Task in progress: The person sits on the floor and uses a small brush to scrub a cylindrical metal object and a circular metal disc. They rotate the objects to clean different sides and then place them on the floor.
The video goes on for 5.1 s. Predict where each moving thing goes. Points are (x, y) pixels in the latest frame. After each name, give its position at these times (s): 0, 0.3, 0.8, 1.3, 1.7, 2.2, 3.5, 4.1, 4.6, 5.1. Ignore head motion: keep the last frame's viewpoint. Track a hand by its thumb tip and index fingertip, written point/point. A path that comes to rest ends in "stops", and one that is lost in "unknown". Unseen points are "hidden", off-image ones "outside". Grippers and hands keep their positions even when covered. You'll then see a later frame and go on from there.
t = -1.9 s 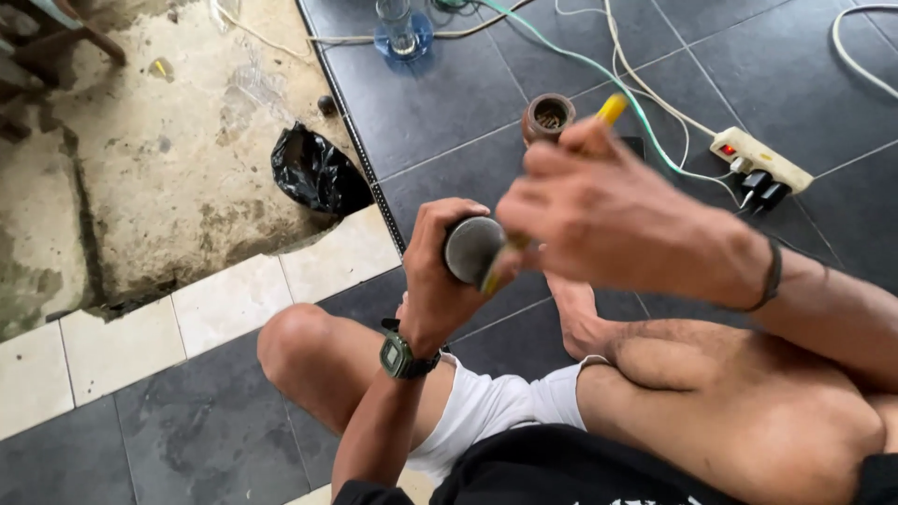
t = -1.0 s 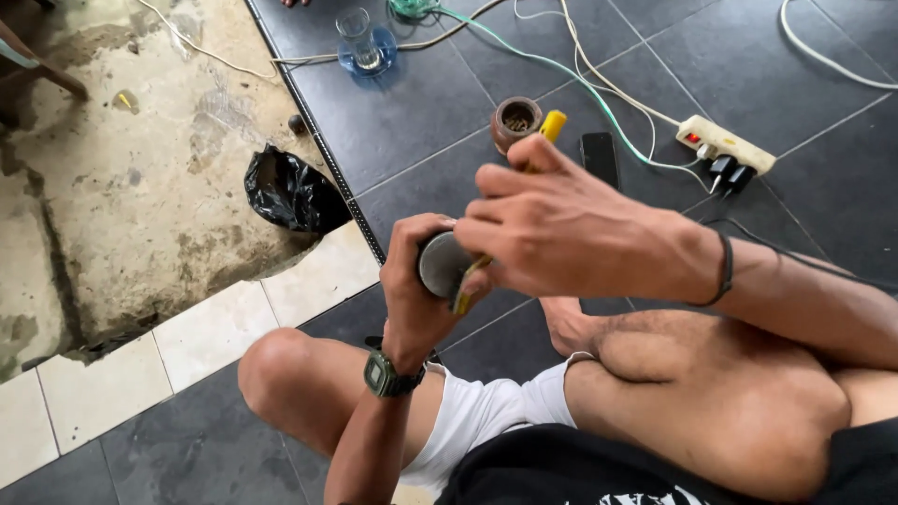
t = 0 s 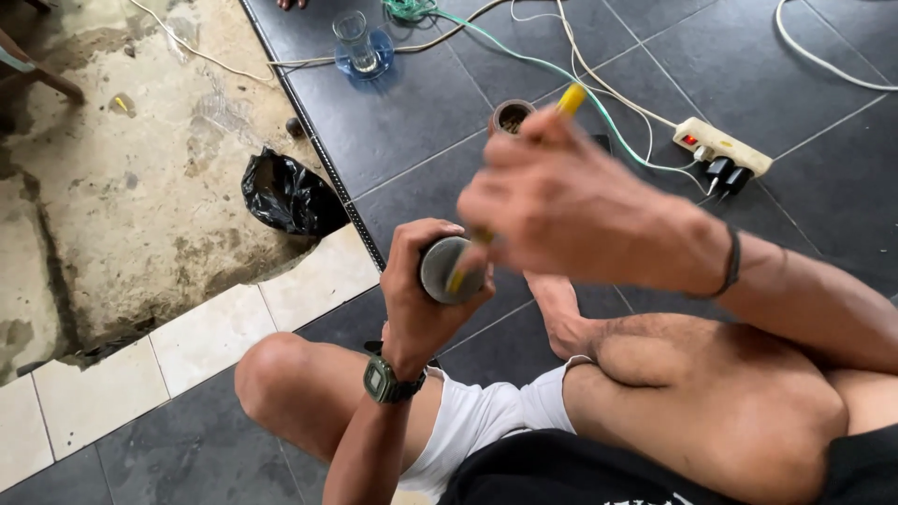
yellow-handled brush tool: (515, 188) (510, 198) (525, 163) (549, 137) (493, 238) (516, 165) (522, 180) (527, 180) (521, 195) (531, 161)
right hand: (455, 256)/(497, 222) (463, 252)/(494, 230) (465, 237)/(496, 209) (475, 182)/(504, 165) (447, 284)/(473, 265) (461, 242)/(488, 218) (471, 260)/(495, 232) (474, 255)/(504, 227) (478, 255)/(503, 228) (479, 249)/(506, 222)

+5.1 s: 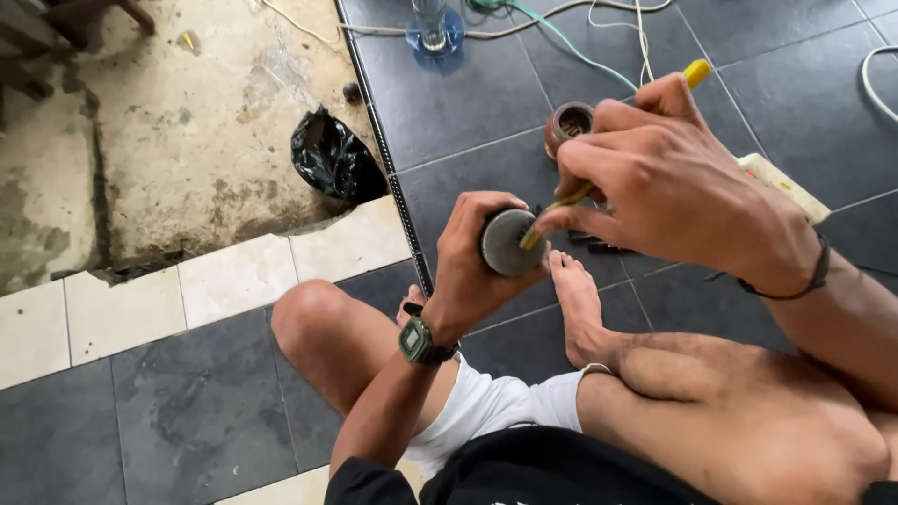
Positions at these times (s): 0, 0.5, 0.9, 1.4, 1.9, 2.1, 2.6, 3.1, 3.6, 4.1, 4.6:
gray metal cylinder (piston): (512, 243) (505, 248) (508, 245) (514, 249) (511, 240) (505, 246) (531, 250) (538, 249) (536, 242) stops
yellow-handled brush tool: (613, 156) (588, 185) (607, 161) (615, 155) (592, 179) (586, 200) (640, 173) (645, 168) (626, 194) (613, 190) (628, 195)
left hand: (545, 258)/(519, 212) (548, 259)/(514, 211) (541, 259)/(514, 211) (547, 266)/(527, 208) (548, 257)/(522, 207) (550, 266)/(530, 211) (563, 265)/(543, 211) (570, 271)/(553, 212) (571, 269)/(555, 212) (563, 267)/(550, 207) (568, 260)/(542, 205)
right hand: (540, 235)/(573, 213) (529, 253)/(563, 227) (541, 233)/(571, 214) (545, 229)/(580, 205) (523, 251)/(559, 220) (534, 234)/(558, 214) (552, 235)/(598, 208) (559, 222)/(600, 207) (553, 237)/(591, 227) (540, 228)/(577, 209) (566, 229)/(600, 211)

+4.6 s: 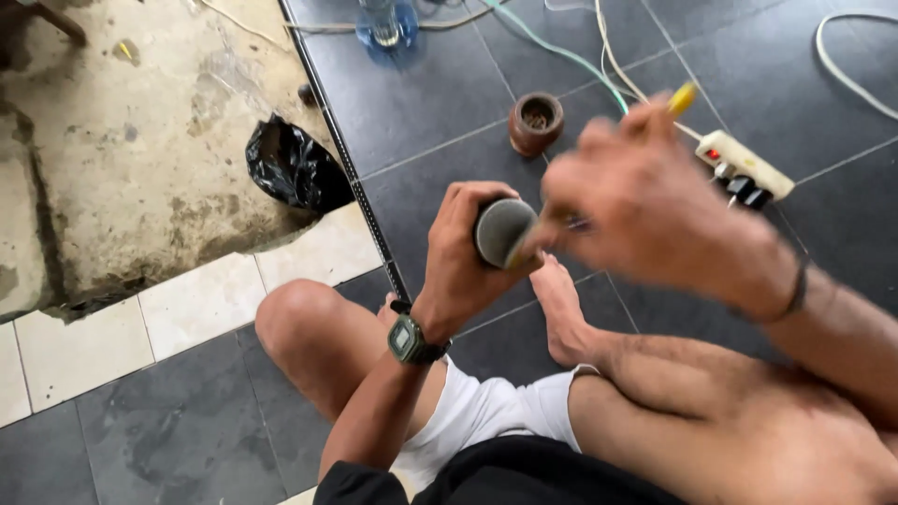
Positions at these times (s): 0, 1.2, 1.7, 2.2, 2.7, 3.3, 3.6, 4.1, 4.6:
gray metal cylinder (piston): (507, 233) (502, 224) (505, 229) (504, 231) (507, 237) (505, 235) (513, 236) (451, 225) (465, 240)
yellow-handled brush tool: (599, 177) (599, 161) (591, 178) (582, 192) (590, 180) (580, 187) (622, 120) (650, 182) (626, 206)
left hand: (544, 247)/(512, 193) (548, 241)/(507, 189) (549, 250)/(512, 197) (549, 255)/(512, 201) (545, 254)/(515, 202) (538, 256)/(515, 202) (540, 257)/(521, 206) (497, 222)/(466, 185) (512, 239)/(482, 200)
right hand: (539, 216)/(571, 196) (536, 221)/(567, 205) (530, 243)/(565, 216) (531, 248)/(561, 226) (537, 227)/(564, 206) (528, 226)/(558, 211) (563, 170)/(600, 147) (615, 168)/(630, 175) (593, 192)/(604, 201)

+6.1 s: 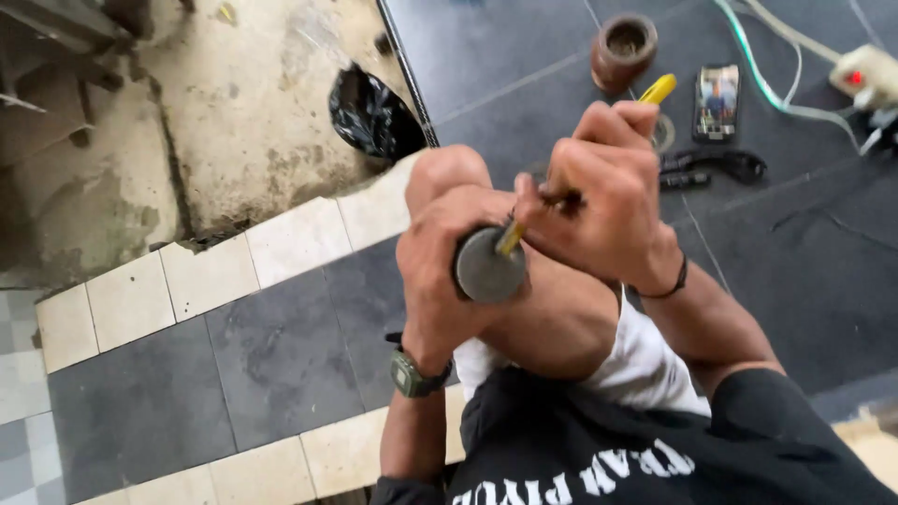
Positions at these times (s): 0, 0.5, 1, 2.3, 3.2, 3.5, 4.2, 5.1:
gray metal cylinder (piston): (490, 265) (491, 281) (498, 274) (493, 274) (507, 269) (504, 272) (514, 268) (431, 270)
yellow-handled brush tool: (585, 164) (587, 190) (587, 202) (577, 228) (582, 174) (579, 194) (585, 154) (612, 200)
left hand: (524, 246)/(499, 222) (516, 259)/(493, 241) (527, 260)/(504, 240) (525, 252)/(497, 238) (546, 274)/(505, 237) (540, 269)/(510, 237) (547, 260)/(514, 227) (432, 279)/(429, 209)
right hand: (527, 201)/(556, 211) (510, 209)/(550, 239) (529, 210)/(568, 232) (525, 224)/(540, 236) (507, 222)/(536, 241) (499, 217)/(536, 239) (512, 200)/(528, 223) (594, 196)/(607, 202)

